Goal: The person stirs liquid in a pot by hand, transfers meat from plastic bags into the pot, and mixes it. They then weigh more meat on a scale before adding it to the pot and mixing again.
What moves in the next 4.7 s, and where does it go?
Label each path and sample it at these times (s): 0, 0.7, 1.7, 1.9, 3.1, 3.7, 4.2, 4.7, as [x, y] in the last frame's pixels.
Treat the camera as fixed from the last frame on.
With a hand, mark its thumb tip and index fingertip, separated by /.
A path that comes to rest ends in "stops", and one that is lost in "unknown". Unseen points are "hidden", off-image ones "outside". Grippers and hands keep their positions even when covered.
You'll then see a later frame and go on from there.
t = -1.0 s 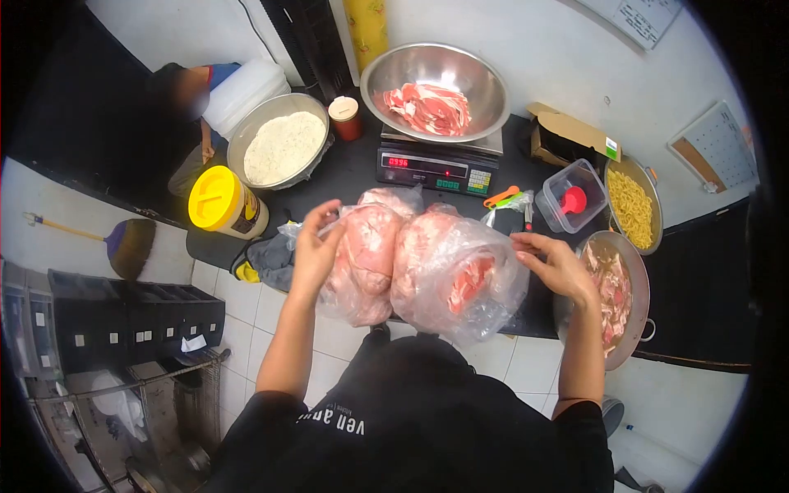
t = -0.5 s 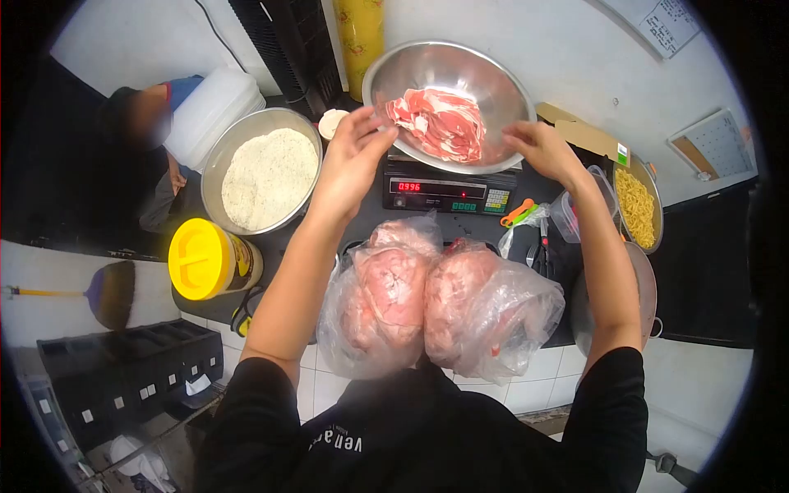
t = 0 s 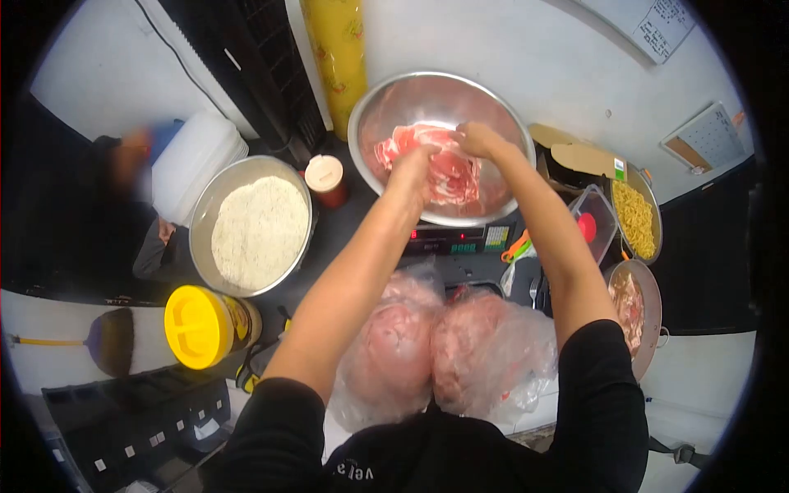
stack of sliced raw meat: [434, 163] [439, 168] [488, 111] [598, 141] [619, 312] [609, 317] stops
left hand: [441, 139]/[436, 140] [449, 161]/[395, 170] [508, 71]/[485, 79] [642, 107]/[610, 104] [625, 324]/[634, 315] [610, 337]/[609, 326] [612, 354]/[608, 348] [612, 358]/[604, 355]
right hand: [449, 130]/[458, 131] [425, 125]/[440, 132] [497, 60]/[468, 80] [623, 86]/[585, 99] [620, 337]/[626, 319] [621, 336]/[621, 320] [625, 321]/[623, 304] [616, 336]/[620, 311]

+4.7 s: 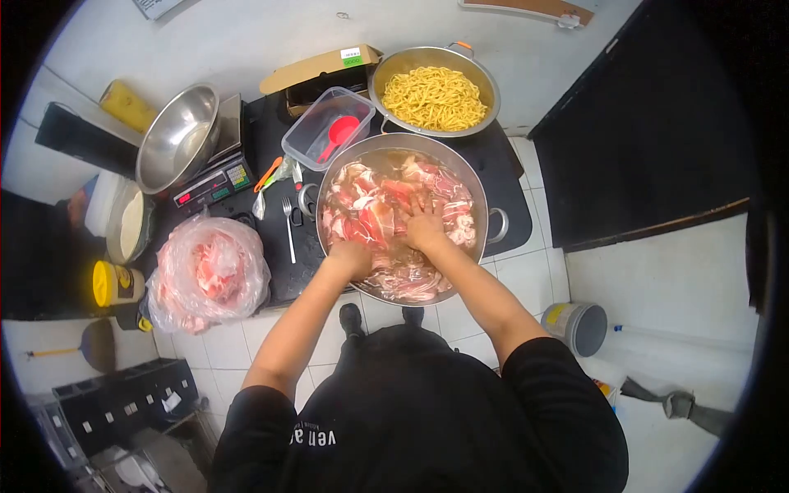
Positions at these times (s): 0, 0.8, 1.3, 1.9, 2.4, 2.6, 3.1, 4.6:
left hand: [365, 261]/[361, 259] [375, 278]/[373, 272] [359, 256]/[354, 252] [364, 248]/[363, 231] [366, 272]/[364, 256] [358, 278]/[356, 262] [298, 269]/[287, 255] [144, 318]/[142, 312]
right hand: [395, 235]/[398, 203] [405, 279]/[409, 264] [388, 210]/[376, 193] [420, 241]/[412, 232] [387, 290]/[385, 285] [383, 277]/[376, 274] [414, 226]/[404, 216] [173, 263]/[179, 249]

